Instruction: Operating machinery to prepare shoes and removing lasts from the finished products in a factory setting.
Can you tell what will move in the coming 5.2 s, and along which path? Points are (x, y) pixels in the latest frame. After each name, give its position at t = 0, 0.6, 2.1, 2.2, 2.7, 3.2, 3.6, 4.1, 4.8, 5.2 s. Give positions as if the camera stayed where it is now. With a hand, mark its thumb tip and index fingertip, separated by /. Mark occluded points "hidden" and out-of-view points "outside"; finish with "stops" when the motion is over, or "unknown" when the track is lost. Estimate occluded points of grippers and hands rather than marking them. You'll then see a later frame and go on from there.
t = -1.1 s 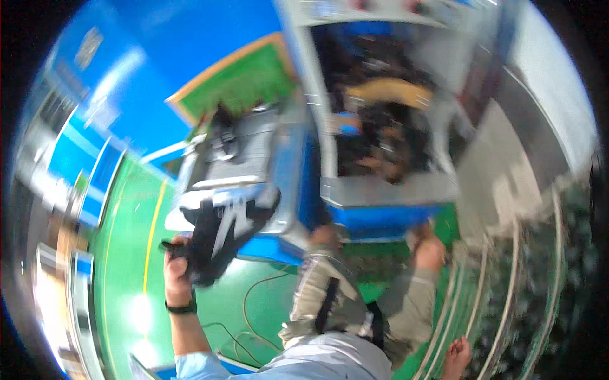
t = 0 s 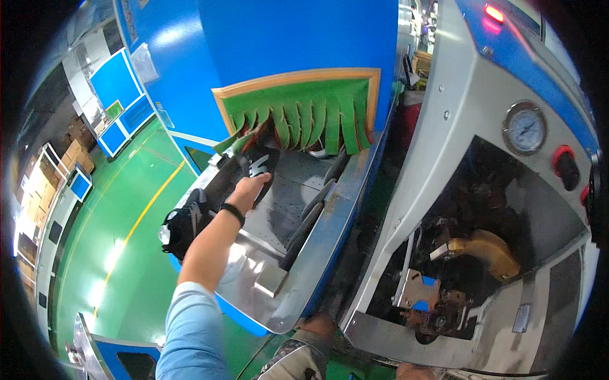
black sneaker with white logo: (259, 171) outside (493, 323) (501, 309) (503, 293) outside outside outside outside outside
green plastic shoe last: hidden outside hidden hidden hidden (476, 350) (481, 349) (501, 343) outside outside
left hand: (261, 178)/(255, 184) outside (414, 362)/(408, 372) (415, 353)/(411, 363) (408, 379)/outside outside outside outside outside outside
right hand: outside outside (482, 310)/(510, 251) (486, 299)/(513, 244) (500, 291)/(542, 238) outside (487, 376)/(478, 346) outside/(499, 363) outside/(502, 379) unknown

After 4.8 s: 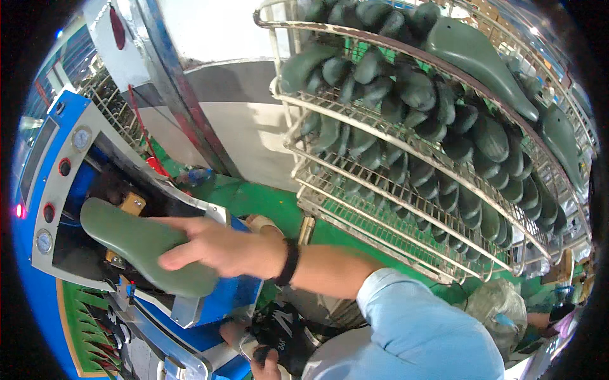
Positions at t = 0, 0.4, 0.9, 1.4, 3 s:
black sneaker with white logo: (281, 337) (280, 328) (293, 318) (232, 379) hidden
green plastic shoe last: (147, 247) (425, 261) hidden hidden hidden
left hand: (272, 354)/(272, 348) (271, 338)/(267, 329) (283, 330)/(273, 323) outside unknown
right hand: (165, 264)/(144, 235) (443, 266)/(433, 270) (485, 263)/(481, 258) (425, 235)/(423, 238) (259, 238)/(256, 236)

